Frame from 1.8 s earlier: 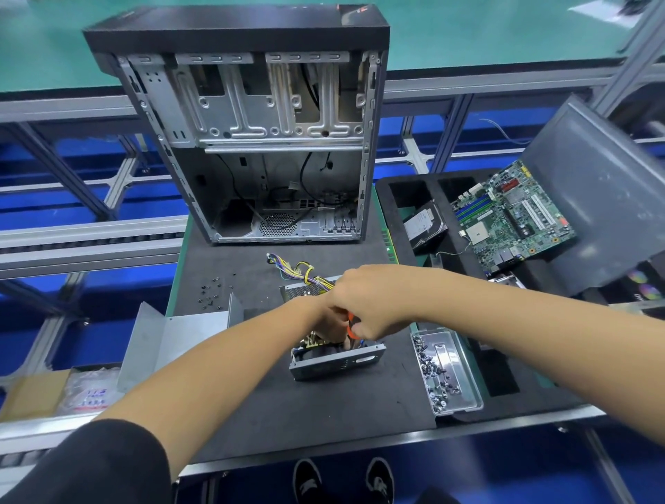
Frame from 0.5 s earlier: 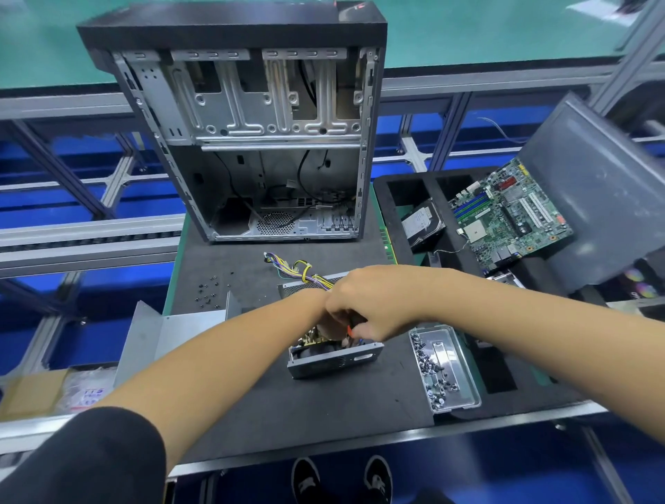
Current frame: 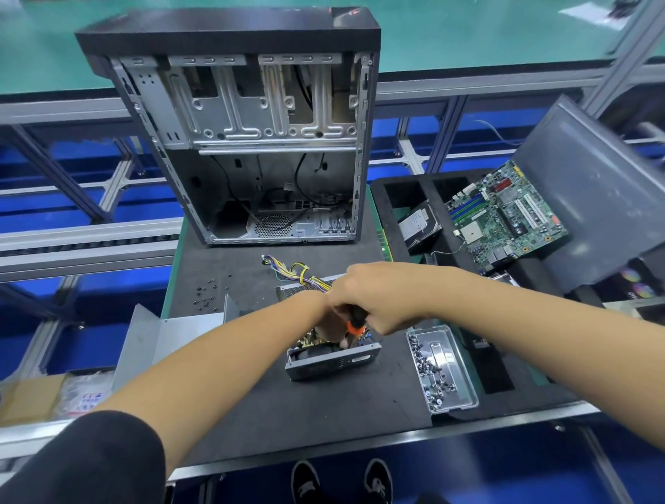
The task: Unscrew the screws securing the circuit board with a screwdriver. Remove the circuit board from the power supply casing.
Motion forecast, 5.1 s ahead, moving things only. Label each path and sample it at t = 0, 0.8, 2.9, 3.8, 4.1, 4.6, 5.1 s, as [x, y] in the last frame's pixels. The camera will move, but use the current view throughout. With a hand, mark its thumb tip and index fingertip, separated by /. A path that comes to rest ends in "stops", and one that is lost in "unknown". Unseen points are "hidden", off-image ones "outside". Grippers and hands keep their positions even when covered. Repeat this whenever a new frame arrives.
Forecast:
orange and black screwdriver: [356, 324] [373, 325] [347, 324] [232, 246] [232, 244] [250, 229] [345, 239]
right hand: [368, 318]/[351, 315] [384, 319]/[372, 315] [333, 316]/[341, 306] [242, 257]/[248, 250] [240, 253]/[247, 246] [252, 237]/[261, 233] [352, 248]/[353, 252]

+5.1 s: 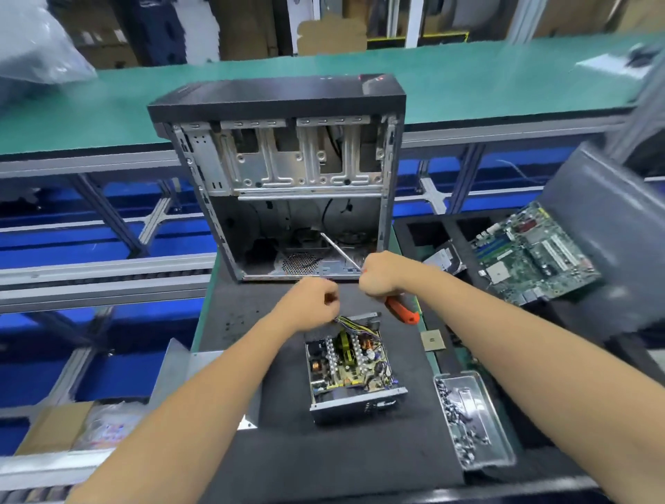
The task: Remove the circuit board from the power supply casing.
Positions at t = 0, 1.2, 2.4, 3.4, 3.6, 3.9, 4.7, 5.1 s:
orange and black screwdriver: [372, 281] [392, 337] stops
left hand: [333, 302]/[331, 308] [353, 339]/[346, 315] [323, 310]/[326, 311] [325, 308]/[325, 310] [323, 305]/[324, 308] [337, 322]/[336, 306] [359, 358]/[356, 344] [359, 357]/[356, 346]
right hand: [378, 290]/[380, 294] [388, 350]/[400, 348] [380, 364]/[386, 366] [378, 368]/[378, 367] [375, 367]/[382, 367] [379, 367]/[380, 366] stops

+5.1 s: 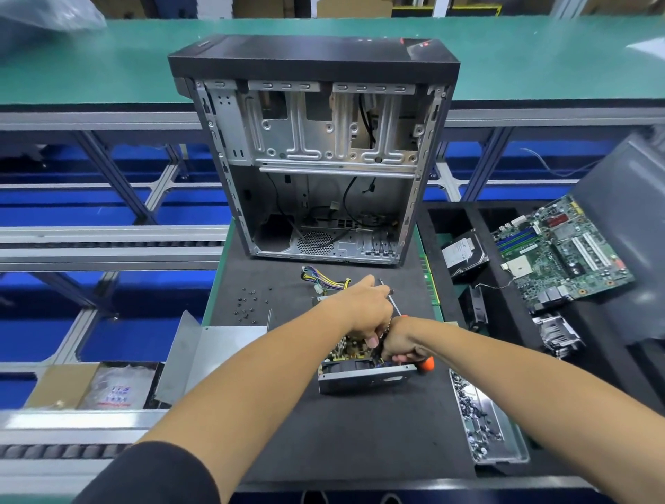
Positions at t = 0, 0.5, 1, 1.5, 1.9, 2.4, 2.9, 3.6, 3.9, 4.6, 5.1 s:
orange and black screwdriver: [407, 326] [403, 324] [402, 327] [402, 327] [405, 331] [400, 329] [408, 326] [425, 312] stops

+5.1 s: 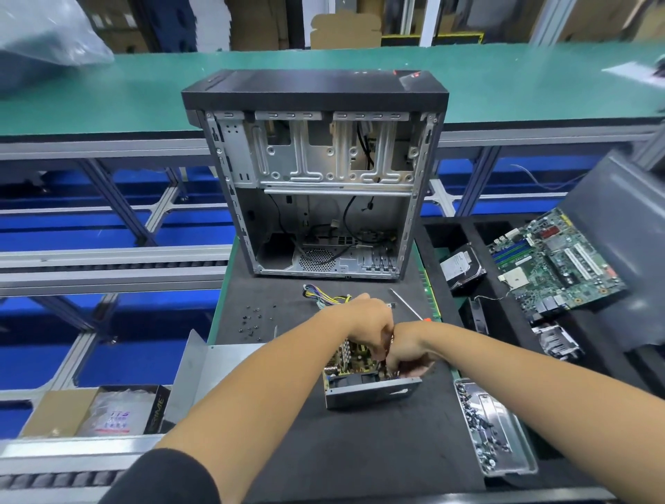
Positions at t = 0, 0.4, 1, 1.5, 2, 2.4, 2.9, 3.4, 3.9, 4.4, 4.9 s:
small black cooling fan: [354, 380] [354, 380] [355, 379] [359, 371] [355, 326] [310, 267] [199, 353] [206, 385] [215, 399] stops
left hand: [382, 351]/[381, 344] [377, 317]/[382, 321] [377, 315]/[377, 318] [380, 313]/[383, 314] [384, 263]/[383, 288] [305, 255]/[309, 256] [219, 311]/[211, 319] [222, 322]/[232, 328] [303, 272]/[303, 281] [327, 305]/[331, 303] [342, 314]/[333, 319]
right hand: [395, 367]/[395, 362] [391, 355]/[378, 366] [362, 374]/[372, 372] [364, 356]/[365, 358] [357, 300]/[368, 303] [319, 239]/[326, 253] [221, 338]/[232, 328] [231, 370]/[247, 363] [317, 281]/[324, 288] [351, 317]/[388, 291] [338, 337]/[362, 334]

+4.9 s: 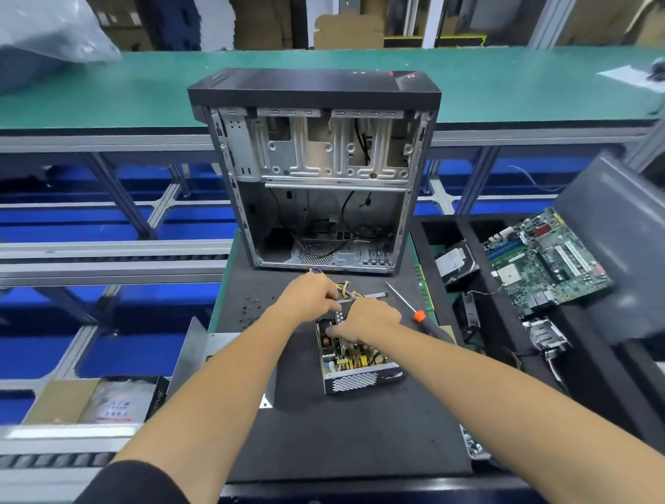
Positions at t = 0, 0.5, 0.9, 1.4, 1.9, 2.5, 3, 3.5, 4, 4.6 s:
yellow power supply circuit board with wires: [359, 344] [363, 337] [371, 338] [376, 337] [368, 340] [390, 335] [412, 332] [412, 322] [398, 366] [356, 369]
metal power supply casing with vent: [362, 364] [364, 362] [364, 363] [367, 365] [368, 366] [355, 355] [346, 351] [323, 321] [318, 310] [325, 306]
left hand: [338, 304]/[329, 309] [340, 301]/[341, 301] [340, 301]/[341, 302] [342, 302]/[339, 305] [337, 318]/[346, 303] [316, 311]/[327, 307] [312, 308]/[323, 308] [293, 281]/[303, 282] [284, 275]/[290, 273] [292, 270]/[300, 271]
right hand: [333, 327]/[357, 324] [345, 319]/[369, 318] [350, 318]/[375, 318] [348, 315]/[379, 312] [345, 323]/[371, 321] [366, 316]/[394, 311] [386, 304]/[414, 300] [389, 290]/[419, 288] [377, 339]/[403, 334] [333, 347]/[366, 349]

